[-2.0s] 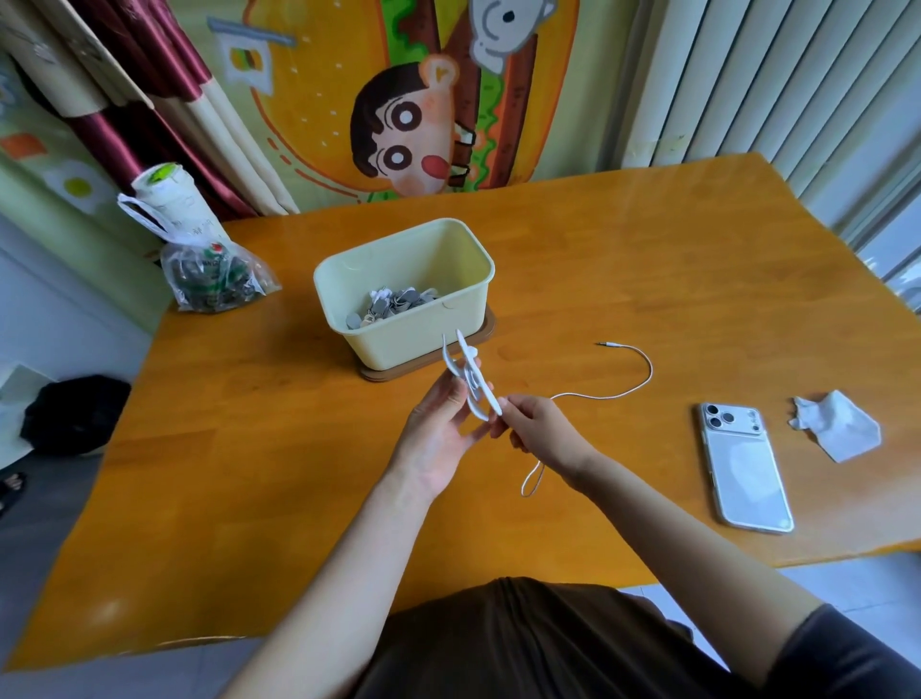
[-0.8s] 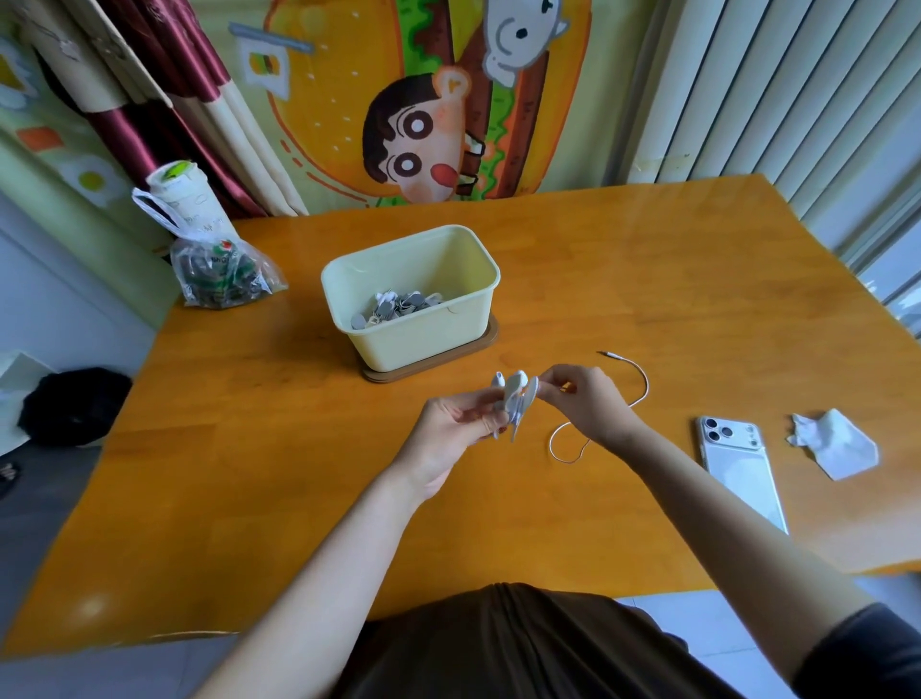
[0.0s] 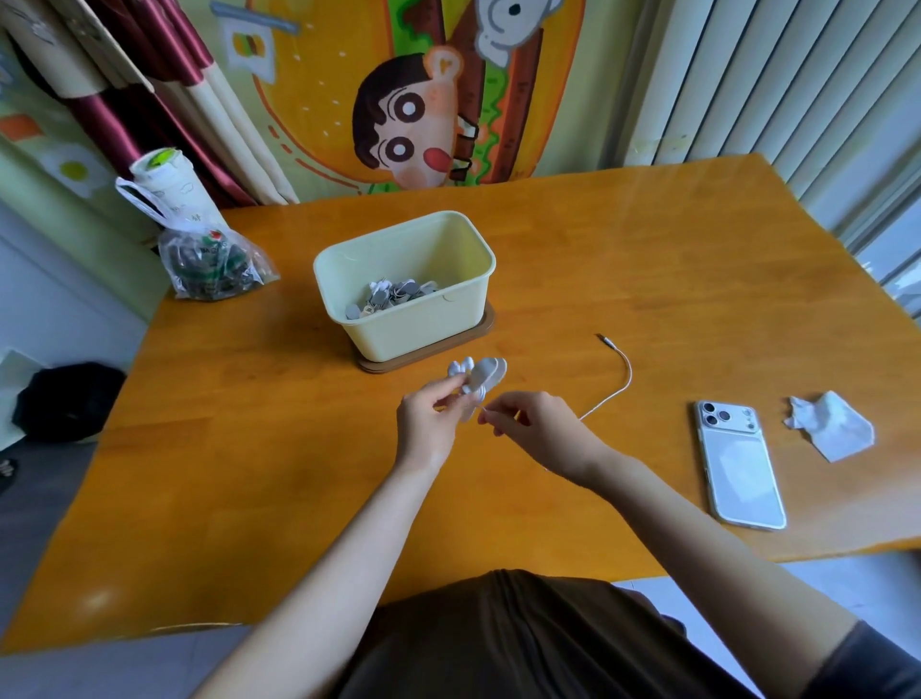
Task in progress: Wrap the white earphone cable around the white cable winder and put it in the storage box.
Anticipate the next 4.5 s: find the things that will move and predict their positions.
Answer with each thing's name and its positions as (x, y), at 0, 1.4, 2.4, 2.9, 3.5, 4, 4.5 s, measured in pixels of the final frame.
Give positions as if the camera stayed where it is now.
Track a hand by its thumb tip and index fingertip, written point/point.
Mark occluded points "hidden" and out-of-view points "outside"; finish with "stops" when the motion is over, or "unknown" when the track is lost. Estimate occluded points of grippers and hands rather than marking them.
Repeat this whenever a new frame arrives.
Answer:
white cable winder: (484, 376) (462, 354) (521, 390) (459, 368) (499, 402) (479, 365) (451, 377)
white earphone cable: (497, 393) (480, 374) (519, 391) (465, 378) (504, 391) (490, 380) (456, 392)
left hand: (478, 390)/(475, 367) (459, 352)/(466, 336) (512, 404)/(520, 383) (460, 369)/(459, 352) (496, 410)/(501, 390) (480, 376)/(488, 349) (447, 386)/(443, 359)
right hand: (487, 411)/(480, 424) (493, 393)/(482, 408) (531, 369)/(540, 397) (491, 404)/(493, 439) (522, 349)/(518, 372) (501, 393)/(499, 425) (481, 395)/(475, 422)

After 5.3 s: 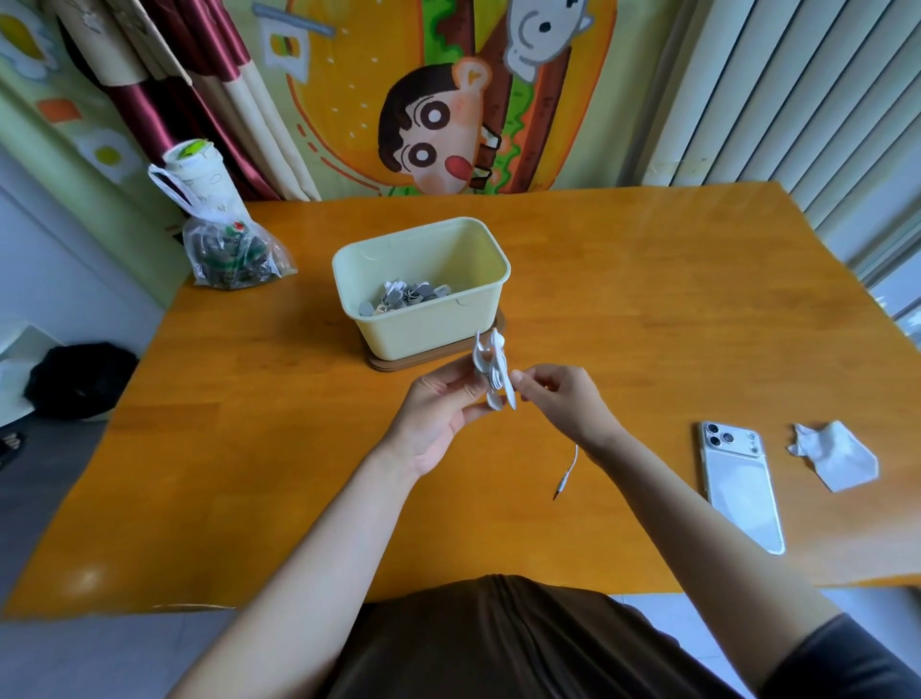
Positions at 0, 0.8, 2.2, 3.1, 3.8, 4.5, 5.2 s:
white cable winder: (495, 370) (478, 360) (481, 368) (495, 410) (486, 398) (496, 378) (474, 373)
white earphone cable: (498, 376) (473, 372) (482, 371) (496, 399) (493, 394) (499, 378) (484, 368)
left hand: (491, 381)/(506, 357) (472, 368)/(475, 345) (476, 372)/(484, 353) (497, 404)/(496, 359) (490, 389)/(500, 387) (488, 367)/(508, 366) (472, 365)/(486, 359)
right hand: (512, 370)/(517, 401) (479, 410)/(466, 422) (494, 407)/(488, 425) (501, 397)/(515, 406) (501, 392)/(508, 407) (503, 368)/(512, 380) (496, 381)/(483, 374)

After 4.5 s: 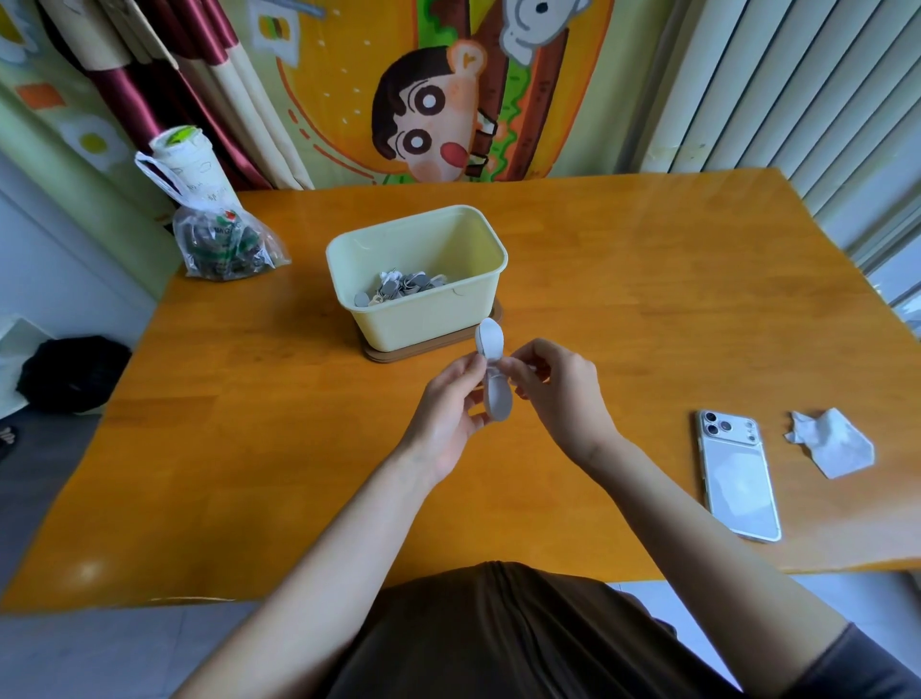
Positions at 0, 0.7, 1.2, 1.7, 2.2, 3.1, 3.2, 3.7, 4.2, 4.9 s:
white cable winder: (494, 369) (471, 363) (480, 369) (485, 376) (488, 376) (483, 362) (486, 363) (497, 374) (490, 372) (467, 368)
left hand: (486, 357)/(506, 356) (469, 356)/(483, 349) (476, 362)/(483, 349) (488, 372)/(489, 356) (487, 368)/(491, 358) (481, 358)/(485, 344) (485, 358)/(491, 345) (492, 370)/(501, 352) (488, 371)/(498, 357) (463, 367)/(465, 351)
right hand: (501, 358)/(510, 371) (494, 372)/(481, 364) (491, 378)/(497, 373) (491, 376)/(498, 370) (498, 370)/(505, 371) (498, 368)/(504, 360) (508, 357)/(510, 360) (511, 360)/(515, 361) (521, 355)/(511, 367) (500, 386)/(502, 397)

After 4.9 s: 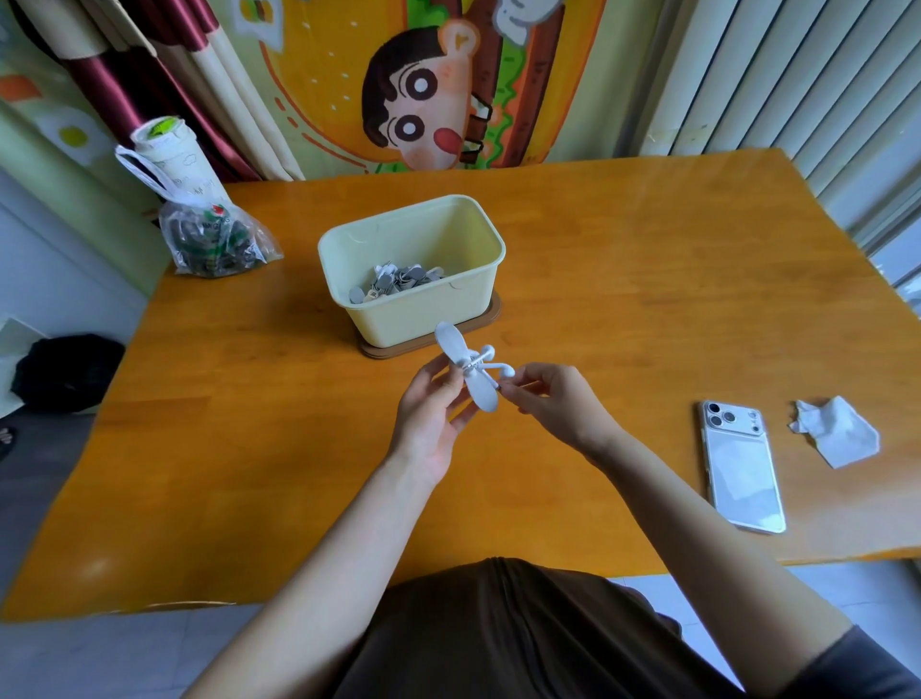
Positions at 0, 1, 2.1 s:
white cable winder: (466, 366) (455, 278) (450, 269)
white earphone cable: (479, 363) (464, 278) (452, 272)
left hand: (462, 365)/(463, 348) (447, 288)/(438, 283) (401, 292)/(410, 290)
right hand: (500, 384)/(502, 395) (462, 311)/(478, 289) (468, 264)/(465, 268)

